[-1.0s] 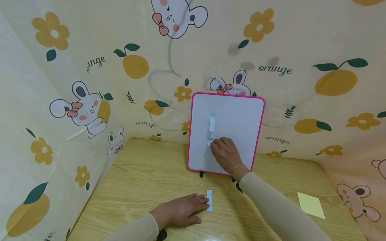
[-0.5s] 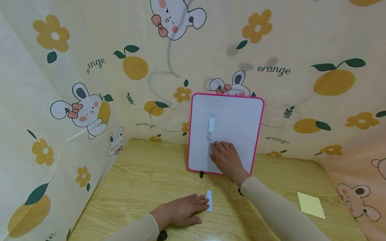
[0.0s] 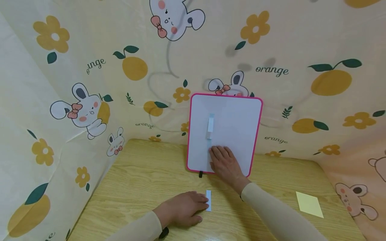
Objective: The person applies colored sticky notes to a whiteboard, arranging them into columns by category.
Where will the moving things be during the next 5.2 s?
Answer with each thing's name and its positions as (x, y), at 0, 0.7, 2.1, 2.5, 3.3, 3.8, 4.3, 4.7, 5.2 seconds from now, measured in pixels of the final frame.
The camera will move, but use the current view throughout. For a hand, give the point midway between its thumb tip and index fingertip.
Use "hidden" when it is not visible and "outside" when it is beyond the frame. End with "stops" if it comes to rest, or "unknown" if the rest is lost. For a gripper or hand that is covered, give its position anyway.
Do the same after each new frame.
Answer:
left hand: (209, 211) (207, 187) (207, 147) (209, 147) (205, 148) (208, 146) (205, 153) (204, 157) (202, 165)

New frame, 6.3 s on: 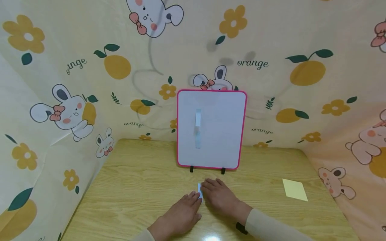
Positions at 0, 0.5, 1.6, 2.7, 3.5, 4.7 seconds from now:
narrow light blue sticky note pad: (200, 191) (193, 187) (192, 179) stops
yellow square sticky note pad: (295, 189) (295, 189) (295, 189) (293, 187) (266, 185) (222, 186)
left hand: (205, 207) (196, 200) (195, 199) unknown
right hand: (207, 191) (199, 187) (234, 183) (287, 190) (263, 190) (223, 195)

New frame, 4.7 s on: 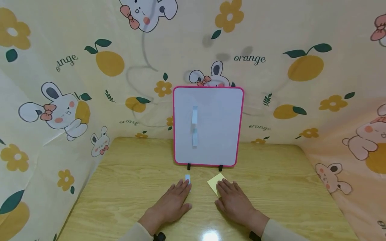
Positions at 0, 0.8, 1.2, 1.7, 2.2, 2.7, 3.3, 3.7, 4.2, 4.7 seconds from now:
yellow square sticky note pad: (219, 184) (217, 185) (213, 189) stops
left hand: (194, 194) (212, 193) (210, 194) unknown

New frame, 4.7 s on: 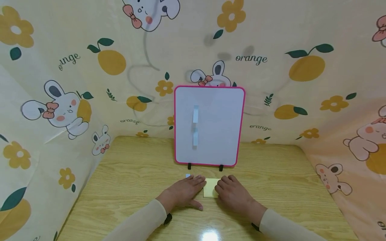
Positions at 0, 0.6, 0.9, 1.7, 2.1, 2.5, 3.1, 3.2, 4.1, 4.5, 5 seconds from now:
yellow square sticky note: (212, 187) (212, 186) (212, 185) (212, 184) (212, 182) (212, 181) (212, 179) (212, 179) (213, 177) (212, 173) (213, 169)
right hand: (223, 193) (222, 190) (224, 191) (224, 189) (224, 185) (223, 183) (222, 177) (223, 176) (222, 173) (222, 169) (224, 164)

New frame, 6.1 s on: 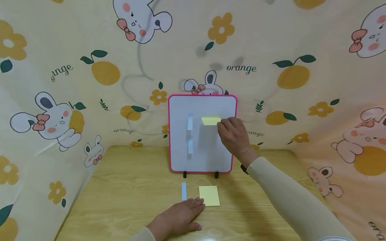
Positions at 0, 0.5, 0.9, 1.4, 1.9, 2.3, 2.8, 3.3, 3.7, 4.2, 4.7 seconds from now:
right hand: (224, 126) (223, 124) (223, 125) (220, 129) (216, 132) (215, 127) (217, 127) stops

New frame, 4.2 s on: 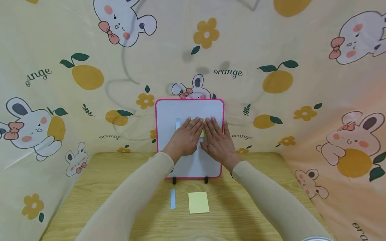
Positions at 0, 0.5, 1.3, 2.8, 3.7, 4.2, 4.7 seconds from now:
right hand: (207, 133) (207, 133) (206, 130) (209, 147) (211, 187) (207, 205) (207, 207)

